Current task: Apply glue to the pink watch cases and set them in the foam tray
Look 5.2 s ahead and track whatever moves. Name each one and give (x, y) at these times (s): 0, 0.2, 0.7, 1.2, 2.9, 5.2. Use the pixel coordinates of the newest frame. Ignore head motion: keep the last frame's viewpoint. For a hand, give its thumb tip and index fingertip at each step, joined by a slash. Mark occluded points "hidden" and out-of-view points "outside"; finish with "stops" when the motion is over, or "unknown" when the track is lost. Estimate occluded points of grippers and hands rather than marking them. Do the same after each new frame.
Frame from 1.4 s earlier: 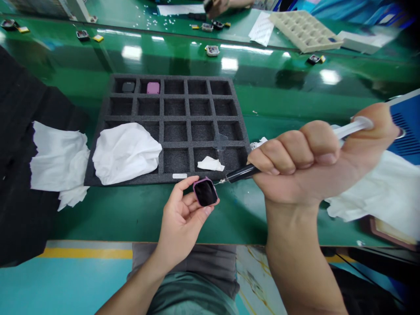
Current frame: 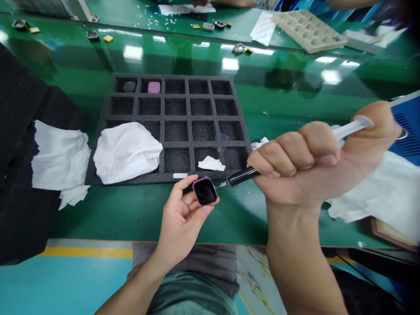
pink watch case with black screen: (205, 191) (205, 191) (204, 190) (203, 189) (204, 194) (206, 205)
left hand: (214, 203)/(197, 179) (214, 203)/(197, 179) (214, 203)/(196, 179) (214, 202)/(196, 178) (208, 202)/(202, 178) (212, 207)/(213, 192)
right hand: (417, 120)/(320, 162) (404, 113)/(321, 162) (407, 123)/(325, 160) (417, 118)/(323, 162) unknown

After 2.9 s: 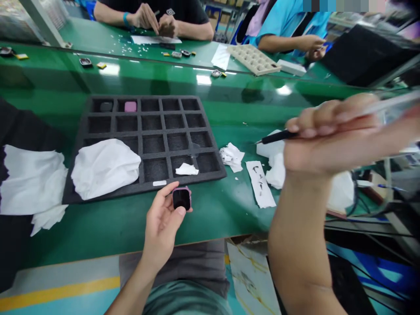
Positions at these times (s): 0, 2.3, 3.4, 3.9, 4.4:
pink watch case with black screen: (182, 199) (187, 209) stops
left hand: (186, 204)/(180, 185) (191, 210)/(192, 196) stops

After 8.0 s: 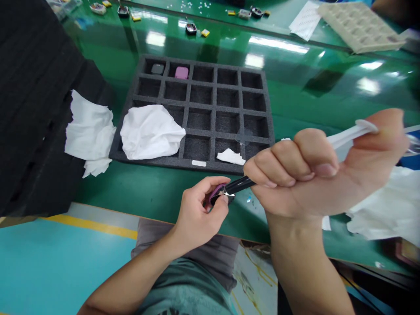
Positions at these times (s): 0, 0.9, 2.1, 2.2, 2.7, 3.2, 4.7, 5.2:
glue syringe with black barrel and white plunger: (297, 158) (304, 155) (308, 152) (308, 152) (309, 152) hidden (376, 131) (375, 132)
left hand: (227, 196)/(231, 184) (226, 197)/(232, 185) (225, 196)/(230, 185) (225, 196)/(230, 185) (225, 196)/(230, 185) (229, 189)/(228, 183) (230, 189)/(222, 177) (227, 193)/(221, 178)
right hand: outside/(325, 173) (417, 127)/(328, 172) (386, 115)/(337, 169) (390, 112)/(336, 168) (411, 114)/(340, 166) unknown

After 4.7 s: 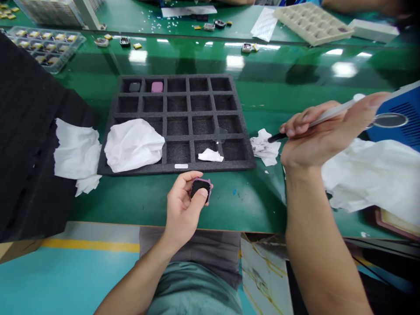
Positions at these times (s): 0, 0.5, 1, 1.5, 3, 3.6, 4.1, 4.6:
glue syringe with black barrel and white plunger: (316, 119) (315, 120) (315, 121) (314, 122) hidden (265, 155) (258, 156) (257, 157)
left hand: (208, 187)/(203, 177) (208, 191)/(202, 178) (208, 186)/(204, 181) (208, 188)/(205, 185) (163, 184)/(200, 172) stops

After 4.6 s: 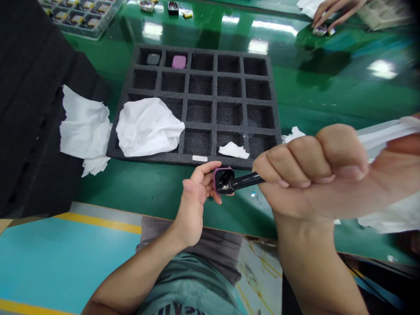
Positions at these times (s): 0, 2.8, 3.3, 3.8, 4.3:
glue syringe with black barrel and white plunger: (319, 157) outside outside outside outside
pink watch case with black screen: (224, 180) (221, 112) (213, 115) stops
left hand: (182, 176)/(223, 166) (217, 130)/(220, 100) unknown
right hand: outside/(347, 181) outside/(397, 105) outside/(405, 104) outside/(397, 102) unknown

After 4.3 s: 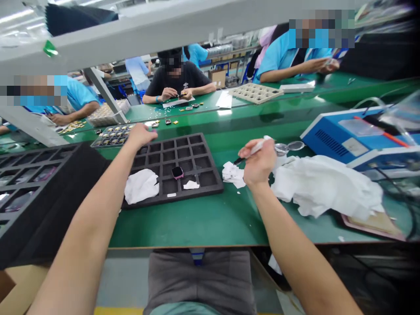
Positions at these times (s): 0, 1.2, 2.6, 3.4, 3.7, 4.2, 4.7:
glue syringe with black barrel and white plunger: (254, 150) (211, 159) (219, 174) (216, 174) (217, 175) (211, 175) (211, 176)
pink watch case with black screen: hidden (194, 210) (203, 211) stops
left hand: (159, 132)/(154, 130) (187, 210)/(193, 200) (203, 218)/(194, 203) stops
right hand: (265, 139)/(243, 150) (205, 168)/(211, 173) (226, 157)/(232, 178) (223, 161)/(229, 179) (227, 160)/(231, 180) (210, 157)/(226, 179) (209, 158)/(225, 180)

